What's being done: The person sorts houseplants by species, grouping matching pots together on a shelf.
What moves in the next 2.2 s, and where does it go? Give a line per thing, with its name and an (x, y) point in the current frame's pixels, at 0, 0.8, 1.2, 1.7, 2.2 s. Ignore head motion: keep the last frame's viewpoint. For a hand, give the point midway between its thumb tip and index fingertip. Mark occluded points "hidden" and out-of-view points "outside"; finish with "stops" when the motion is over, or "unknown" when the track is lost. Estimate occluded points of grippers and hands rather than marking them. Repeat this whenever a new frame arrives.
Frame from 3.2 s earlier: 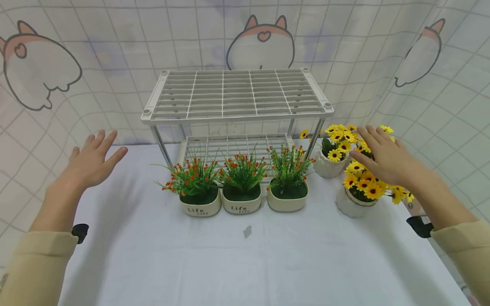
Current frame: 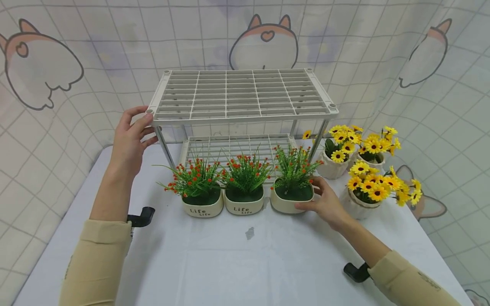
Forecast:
red-flowered plant in plain cream pot: (293, 186) (297, 178) (293, 172) (293, 136) (286, 78)
right hand: (299, 188) (305, 183) (304, 176) (303, 146) (294, 93)

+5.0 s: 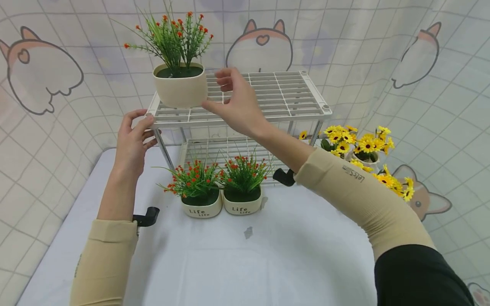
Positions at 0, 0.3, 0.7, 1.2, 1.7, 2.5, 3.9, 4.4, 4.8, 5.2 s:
red-flowered plant in cream 'Life' pot: (243, 190) (243, 190) (243, 190) (243, 190) (243, 190) (243, 188) (263, 184) (267, 180) (265, 167) (263, 132)
right hand: (210, 92) (230, 113) (255, 138) (277, 167) (264, 189) (251, 190) (271, 188) (277, 182) (275, 168) (276, 134)

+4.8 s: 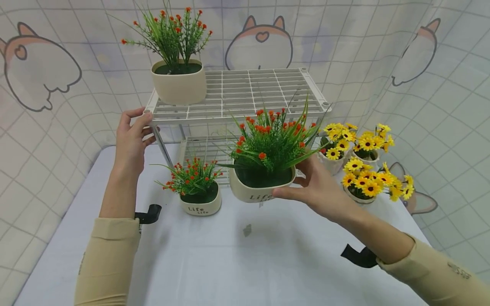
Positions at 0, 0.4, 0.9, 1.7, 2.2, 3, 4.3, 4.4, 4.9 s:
red-flowered plant in cream 'Life' pot: (263, 165) (262, 129) (260, 83) (247, 66) (239, 62) stops
right hand: (274, 165) (275, 132) (273, 97) (259, 77) (250, 73) (251, 75) (235, 178) (232, 183) (220, 193)

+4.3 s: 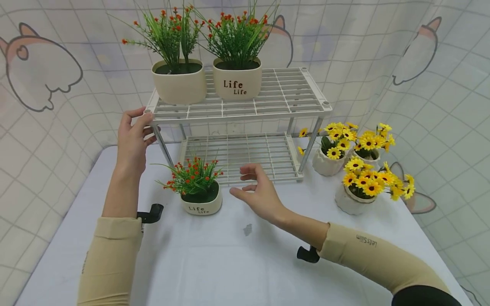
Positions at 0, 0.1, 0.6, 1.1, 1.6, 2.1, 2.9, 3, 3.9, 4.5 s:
red-flowered plant in cream 'Life' pot: (200, 190) (200, 190) (200, 190) (200, 190) (199, 190) (203, 189) (221, 191) (224, 191) (245, 181) (259, 150)
right hand: (236, 178) (232, 183) (221, 193) (213, 195) (211, 193) (214, 192) (232, 193) (235, 194) (257, 185) (274, 158)

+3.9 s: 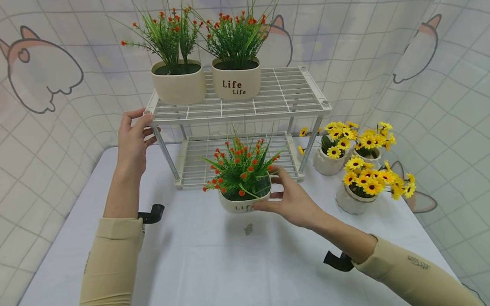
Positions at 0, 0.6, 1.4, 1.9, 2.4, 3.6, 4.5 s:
red-flowered plant in cream 'Life' pot: (244, 181) (257, 149) (292, 85) (300, 62) (295, 61) (290, 58) (290, 58)
right hand: (257, 185) (273, 157) (303, 102) (309, 79) (304, 75) (307, 76) (333, 154)

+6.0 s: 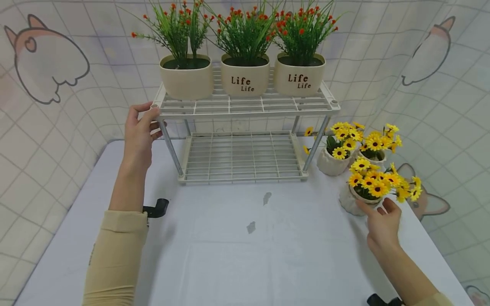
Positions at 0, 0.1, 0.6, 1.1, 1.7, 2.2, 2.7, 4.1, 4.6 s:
yellow sunflowers in round white pot: (366, 190) (366, 191) (366, 191) (366, 192) (341, 191) (301, 182) (282, 167) (231, 155) (213, 152)
right hand: (369, 195) (367, 194) (363, 189) (362, 189) (338, 188) (298, 179) (281, 166) (236, 159) (219, 157)

